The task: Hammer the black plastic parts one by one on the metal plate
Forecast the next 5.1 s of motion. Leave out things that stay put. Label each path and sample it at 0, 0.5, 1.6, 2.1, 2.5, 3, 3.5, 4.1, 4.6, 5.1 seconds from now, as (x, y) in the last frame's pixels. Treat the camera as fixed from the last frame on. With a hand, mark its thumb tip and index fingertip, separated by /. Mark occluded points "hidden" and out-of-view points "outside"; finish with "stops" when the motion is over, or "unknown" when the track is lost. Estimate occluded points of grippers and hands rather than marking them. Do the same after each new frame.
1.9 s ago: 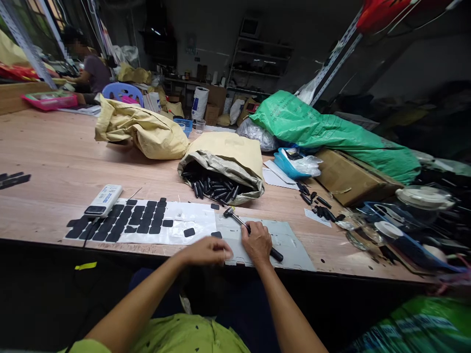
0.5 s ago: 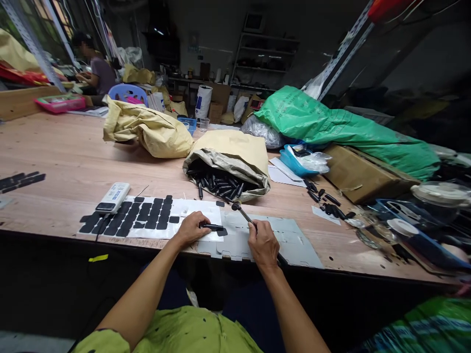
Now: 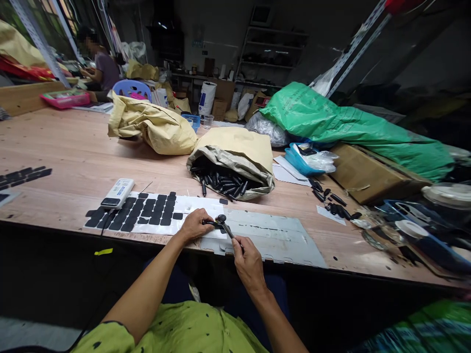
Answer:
small hammer with black handle: (236, 242) (240, 240) (262, 229) (263, 231) (262, 231) (262, 230) (258, 231) (232, 240) (239, 240) (258, 229)
black plastic part: (211, 223) (215, 223) (233, 253) hidden hidden hidden hidden hidden hidden hidden
black plastic part: hidden hidden (205, 187) (205, 187) (204, 185) (216, 216) stops
left hand: (213, 225)/(215, 223) (212, 225)/(215, 223) (224, 249)/(226, 254) (224, 288)/(225, 281) (207, 189)/(203, 193) (214, 218)/(212, 215) (213, 223)/(213, 221) (212, 224)/(212, 222) (213, 224)/(214, 220) (214, 220)/(214, 221)
right hand: (235, 240)/(231, 240) (238, 238)/(234, 237) (255, 224)/(256, 223) (255, 224)/(256, 223) (255, 224)/(256, 223) (255, 224)/(256, 223) (253, 224)/(252, 226) (229, 234)/(227, 237) (236, 234)/(234, 238) (250, 222)/(251, 222)

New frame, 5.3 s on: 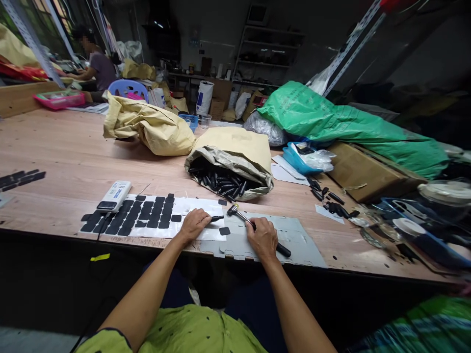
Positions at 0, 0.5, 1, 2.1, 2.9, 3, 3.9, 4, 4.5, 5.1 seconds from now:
small hammer with black handle: (257, 229) (257, 228) (257, 231) (255, 230) (244, 233) (240, 235) (233, 240) (230, 241) (237, 240) (260, 225)
black plastic part: (213, 220) (231, 272) hidden hidden hidden hidden hidden hidden hidden hidden
black plastic part: hidden hidden hidden (219, 198) (211, 223) stops
left hand: (210, 217)/(210, 223) (222, 264)/(222, 270) (220, 298)/(223, 289) (222, 204)/(217, 205) (211, 226)/(211, 223) (211, 227)/(211, 223) (208, 226)/(212, 225) (209, 226)/(213, 225) stops
right hand: (249, 222)/(249, 222) (249, 222)/(249, 222) (249, 223)/(249, 224) (248, 223)/(248, 226) (240, 229)/(239, 230) (237, 231)/(235, 235) (231, 236)/(228, 240) (230, 237)/(228, 240) (235, 234)/(233, 239) (253, 217)/(253, 220)

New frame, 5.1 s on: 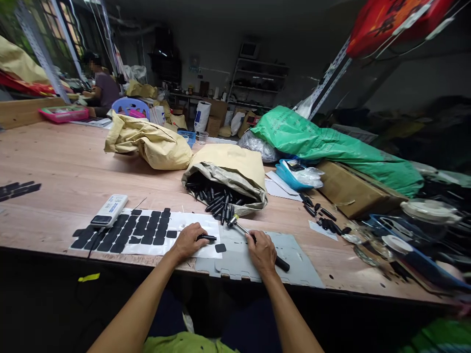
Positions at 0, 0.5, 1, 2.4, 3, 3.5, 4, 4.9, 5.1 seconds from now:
small hammer with black handle: (256, 242) (263, 245) (264, 245) (263, 245) (232, 253) (234, 255) (248, 247) (267, 251) (267, 250)
black plastic part: (206, 237) (224, 300) hidden hidden hidden hidden hidden hidden hidden
black plastic part: hidden hidden hidden (208, 238) (207, 239) (209, 239) (209, 240) (212, 307) hidden
left hand: (207, 240)/(207, 239) (220, 298)/(221, 298) (212, 328)/(217, 316) (206, 241)/(207, 238) (206, 242)/(208, 238) (206, 241)/(208, 238) (205, 242)/(207, 239) (212, 312)/(213, 309) (206, 309)/(204, 305)
right hand: (249, 234)/(249, 236) (255, 234)/(257, 235) (255, 235)/(257, 236) (254, 235)/(257, 235) (230, 250)/(225, 244) (230, 250)/(225, 245) (243, 242)/(240, 238) (257, 240)/(257, 238) (257, 240)/(257, 237)

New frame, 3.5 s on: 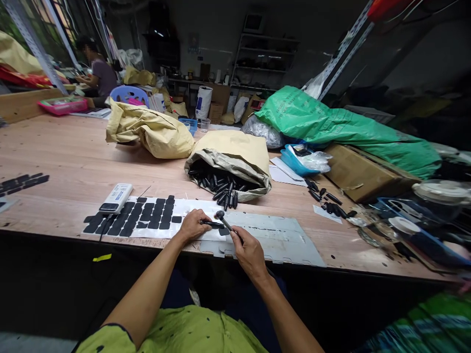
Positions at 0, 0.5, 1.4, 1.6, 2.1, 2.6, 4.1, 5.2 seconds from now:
small hammer with black handle: (237, 237) (251, 230) (270, 234) (269, 233) (270, 233) (269, 232) (231, 233) (258, 234)
black plastic part: (213, 224) (213, 225) (217, 283) hidden hidden hidden hidden hidden
black plastic part: hidden hidden hidden hidden hidden (215, 195) (210, 222) (212, 223)
left hand: (209, 226)/(212, 223) (209, 226)/(211, 224) (217, 288)/(218, 285) (211, 286)/(210, 283) (223, 206)/(225, 209) (214, 199)/(214, 197) (209, 226)/(209, 222) (211, 224)/(209, 226)
right hand: (233, 233)/(228, 228) (246, 225)/(243, 222) (260, 224)/(260, 222) (260, 224)/(260, 221) (260, 224)/(260, 221) (260, 224)/(260, 222) (227, 228)/(224, 228) (248, 225)/(247, 223)

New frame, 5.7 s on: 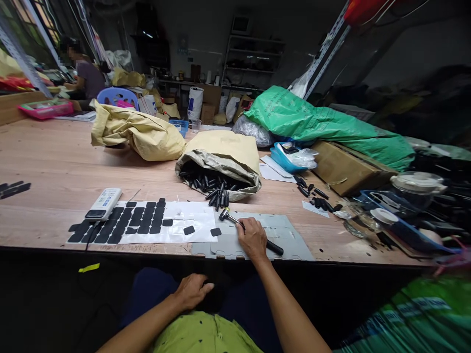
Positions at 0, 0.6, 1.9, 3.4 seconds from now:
black plastic part: hidden (215, 206) (202, 225) (201, 226)
left hand: (212, 287)/(210, 291) (222, 210)/(223, 211) (204, 228)/(202, 225) (202, 228)/(203, 226)

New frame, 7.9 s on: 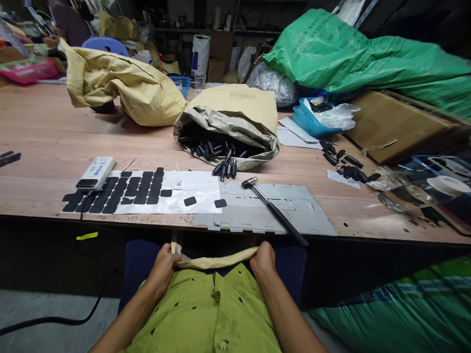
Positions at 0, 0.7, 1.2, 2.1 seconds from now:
small hammer with black handle: (273, 209) (272, 206) (263, 208) (237, 220)
black plastic part: (218, 169) (217, 167) (210, 196) (208, 198)
left hand: (180, 259)/(177, 253) (217, 171)/(214, 170) (209, 201)/(210, 196) (208, 201)/(208, 197)

